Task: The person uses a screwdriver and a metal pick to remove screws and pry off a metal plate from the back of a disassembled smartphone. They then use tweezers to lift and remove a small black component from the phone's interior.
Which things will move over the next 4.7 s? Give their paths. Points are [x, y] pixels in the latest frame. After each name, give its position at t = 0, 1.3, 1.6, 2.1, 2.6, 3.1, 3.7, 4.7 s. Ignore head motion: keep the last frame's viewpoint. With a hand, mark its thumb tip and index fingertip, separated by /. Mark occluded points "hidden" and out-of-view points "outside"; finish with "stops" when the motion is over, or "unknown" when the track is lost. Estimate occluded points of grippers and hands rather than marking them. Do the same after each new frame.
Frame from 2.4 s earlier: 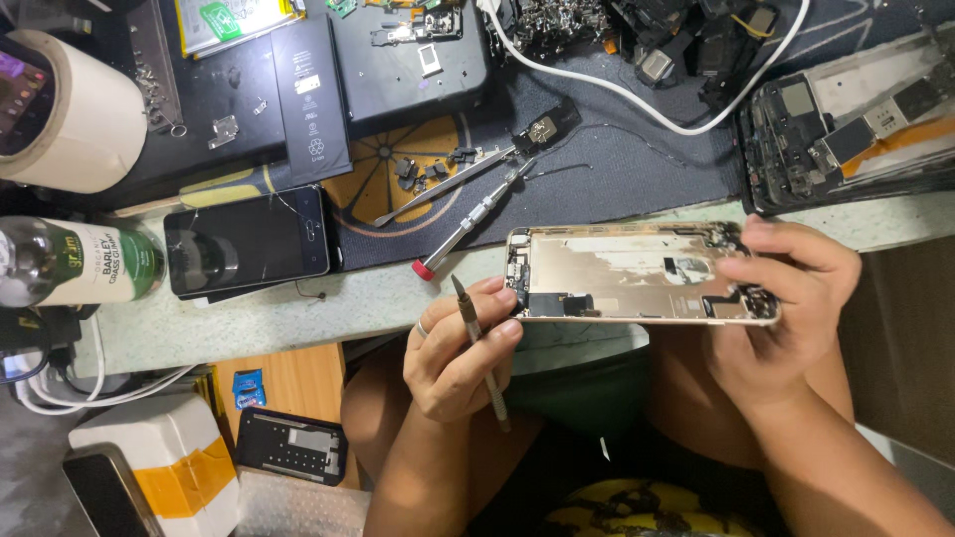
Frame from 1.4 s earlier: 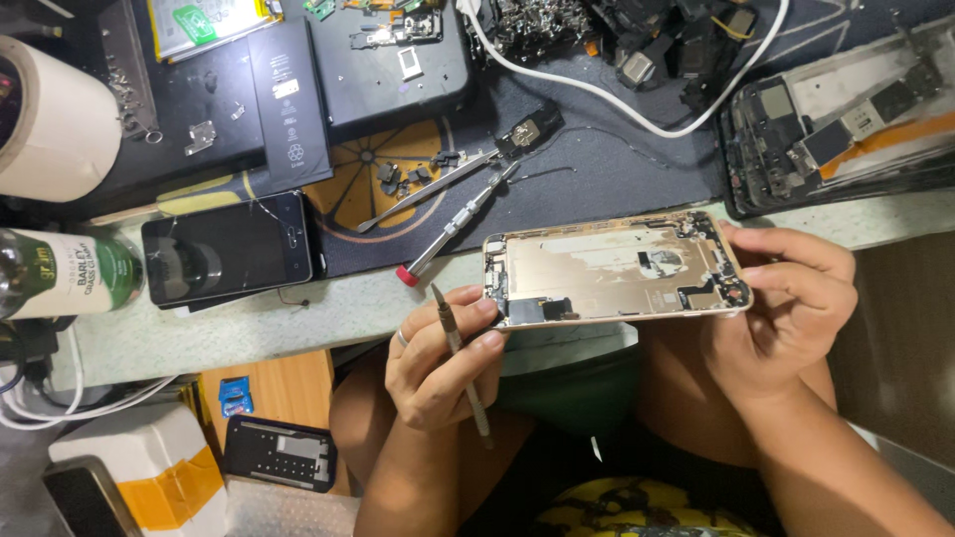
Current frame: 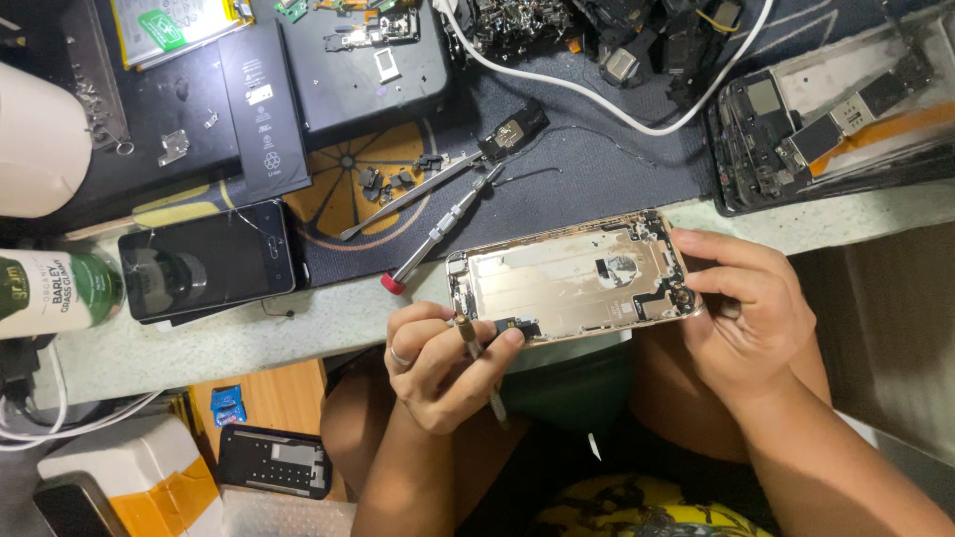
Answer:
gold phone back housing: [571, 279] [566, 294] [555, 304] [557, 308] [547, 310] [539, 320] [469, 310] [443, 309]
slim metal pick: [479, 362] [351, 306] [391, 226] stops
red-capped precision screwdriver: [442, 228] [442, 228] [442, 228] [442, 228] [445, 236] [417, 276] [400, 330] [498, 341]
left hand: [515, 326]/[522, 336] [386, 279]/[348, 288] [390, 243]/[346, 267] [386, 246]/[340, 261] [421, 279]/[402, 284] [411, 302]/[376, 305] [397, 407]/[328, 412] [513, 369]/[475, 389]
right hand: [677, 273]/[702, 271] [667, 288]/[666, 283] [661, 302]/[656, 296] [658, 299]/[658, 299] [644, 312]/[645, 304] [643, 320]/[665, 313] [566, 286]/[561, 286] [557, 308]/[543, 300]

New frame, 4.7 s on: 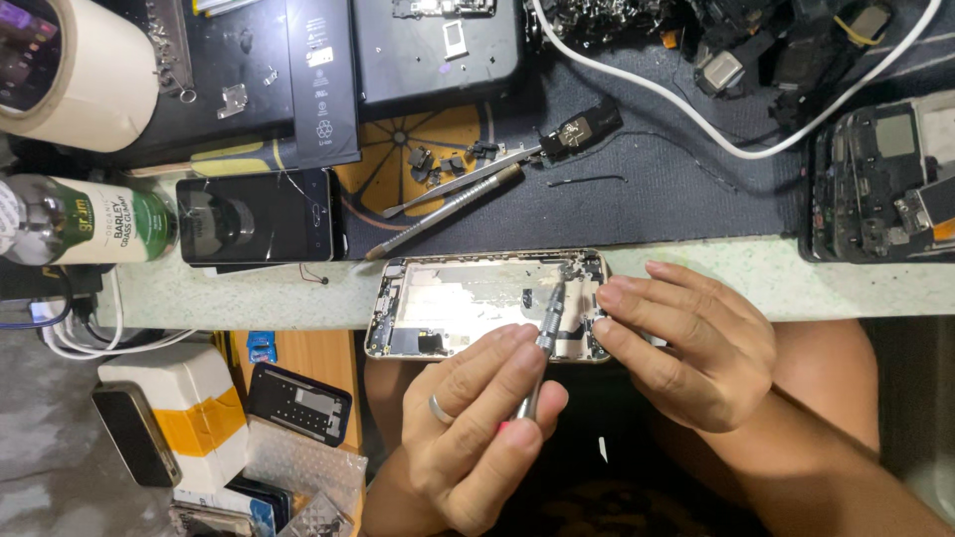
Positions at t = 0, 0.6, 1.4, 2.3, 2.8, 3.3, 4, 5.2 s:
red-capped precision screwdriver: [543, 352] [554, 358] [563, 364] [566, 367] [577, 364] [580, 359] [570, 356] [579, 360]
left hand: [555, 390]/[512, 416] [584, 390]/[546, 419] [587, 404]/[568, 431] [590, 410]/[591, 439] [591, 391]/[582, 452] [589, 466]/[599, 427] [587, 381]/[568, 450] [581, 399]/[573, 472]
right hand: [614, 326]/[601, 318] [604, 327]/[602, 320] [605, 325]/[600, 319] [607, 326]/[598, 321] [613, 323]/[624, 320] [608, 325]/[618, 320] stops

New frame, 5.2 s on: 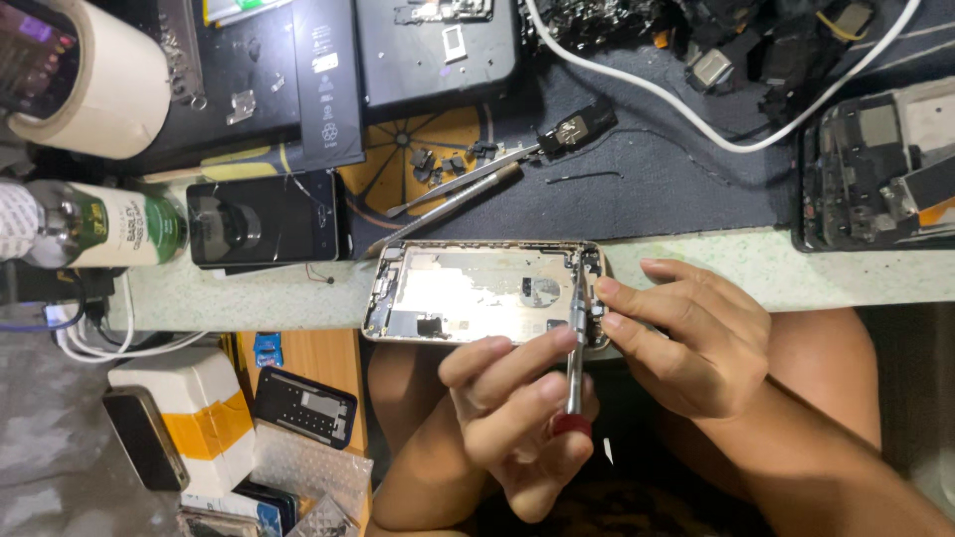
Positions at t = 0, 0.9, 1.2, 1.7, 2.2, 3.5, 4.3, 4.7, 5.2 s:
gold phone back housing: [486, 294] [486, 293] [487, 293] [486, 290] [501, 295] [520, 238] stops
red-capped precision screwdriver: [575, 345] [562, 334] [572, 345] [562, 336] [534, 344] [520, 359] [515, 353] [470, 312] [488, 307]
left hand: [578, 384]/[569, 451] [582, 353]/[561, 422] [597, 360]/[584, 437] [571, 338]/[550, 421] [551, 361]/[492, 433] [521, 373]/[420, 395] [529, 367]/[453, 401] [464, 321]/[389, 349] [486, 314]/[415, 342]
right hand: [606, 311]/[610, 312] [609, 311]/[610, 312] [610, 312]/[610, 311] [609, 311]/[610, 313] [612, 322]/[618, 320] [626, 303]/[626, 274] [659, 292]/[671, 251] [675, 258]/[698, 246] [649, 285]/[670, 261]

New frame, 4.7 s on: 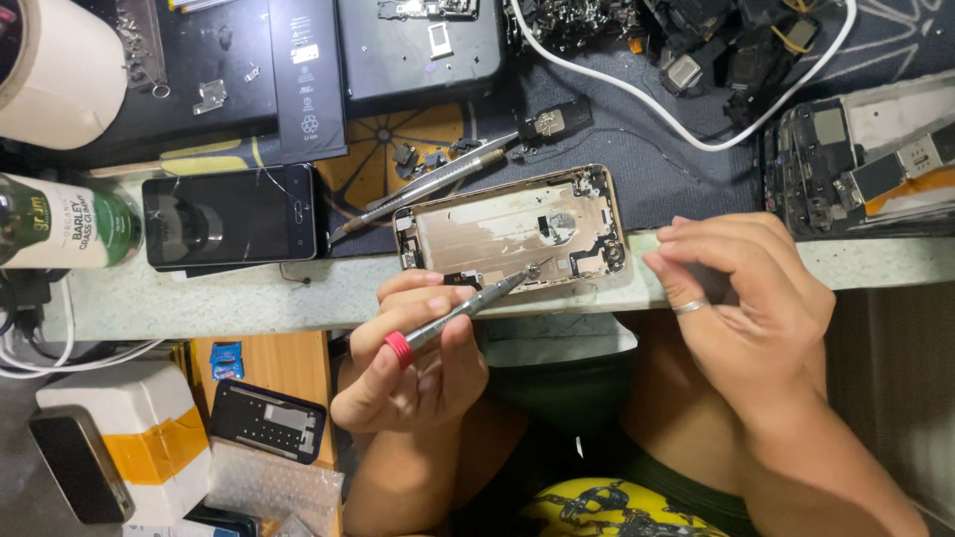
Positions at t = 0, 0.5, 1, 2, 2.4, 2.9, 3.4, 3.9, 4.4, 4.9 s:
gold phone back housing: [510, 236] [510, 236] [513, 242] [522, 254] [522, 254] [520, 251] [510, 251] [511, 253] [507, 246] [499, 241]
red-capped precision screwdriver: [463, 310] [480, 304] [476, 314] [520, 297] [515, 283] [506, 273] [505, 273] [509, 272] [509, 270] [498, 271]
left hand: [454, 321]/[383, 349] [475, 313]/[411, 340] [468, 325]/[397, 355] [536, 323]/[466, 375] [520, 304]/[463, 346] [505, 290]/[438, 314] [514, 289]/[449, 308] [516, 288]/[450, 308] [516, 288]/[452, 307] [506, 284]/[444, 301]
right hand: [651, 256]/[673, 243] [627, 282]/[647, 259] [614, 285]/[623, 265] [621, 295]/[651, 278] [614, 300]/[633, 283] [625, 253]/[644, 212] [610, 241]/[612, 208] [605, 232]/[624, 218] [609, 221]/[615, 205] [637, 234]/[613, 202]

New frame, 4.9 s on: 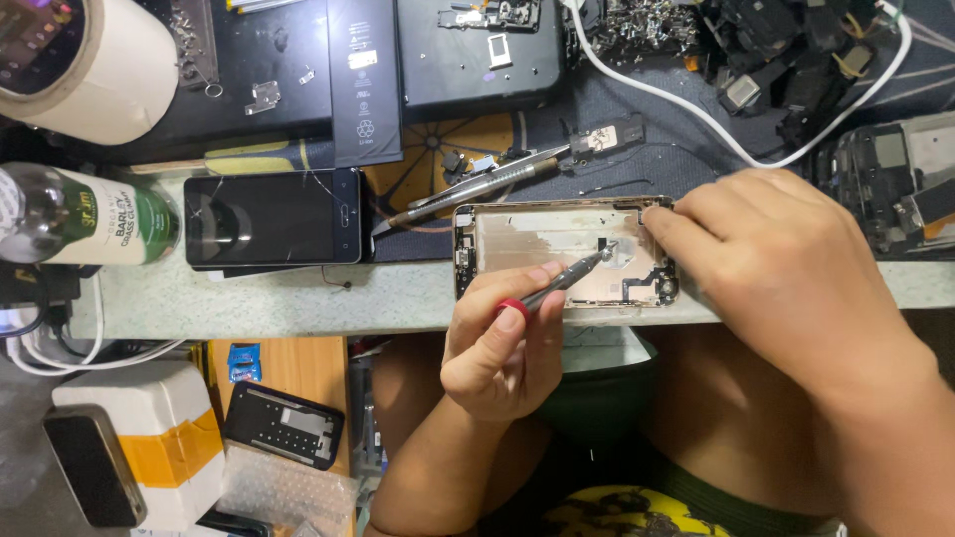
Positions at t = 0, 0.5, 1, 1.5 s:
right hand: [687, 252]/[664, 219] [666, 241]/[661, 216] [669, 234]/[662, 212] [655, 210]/[667, 202]

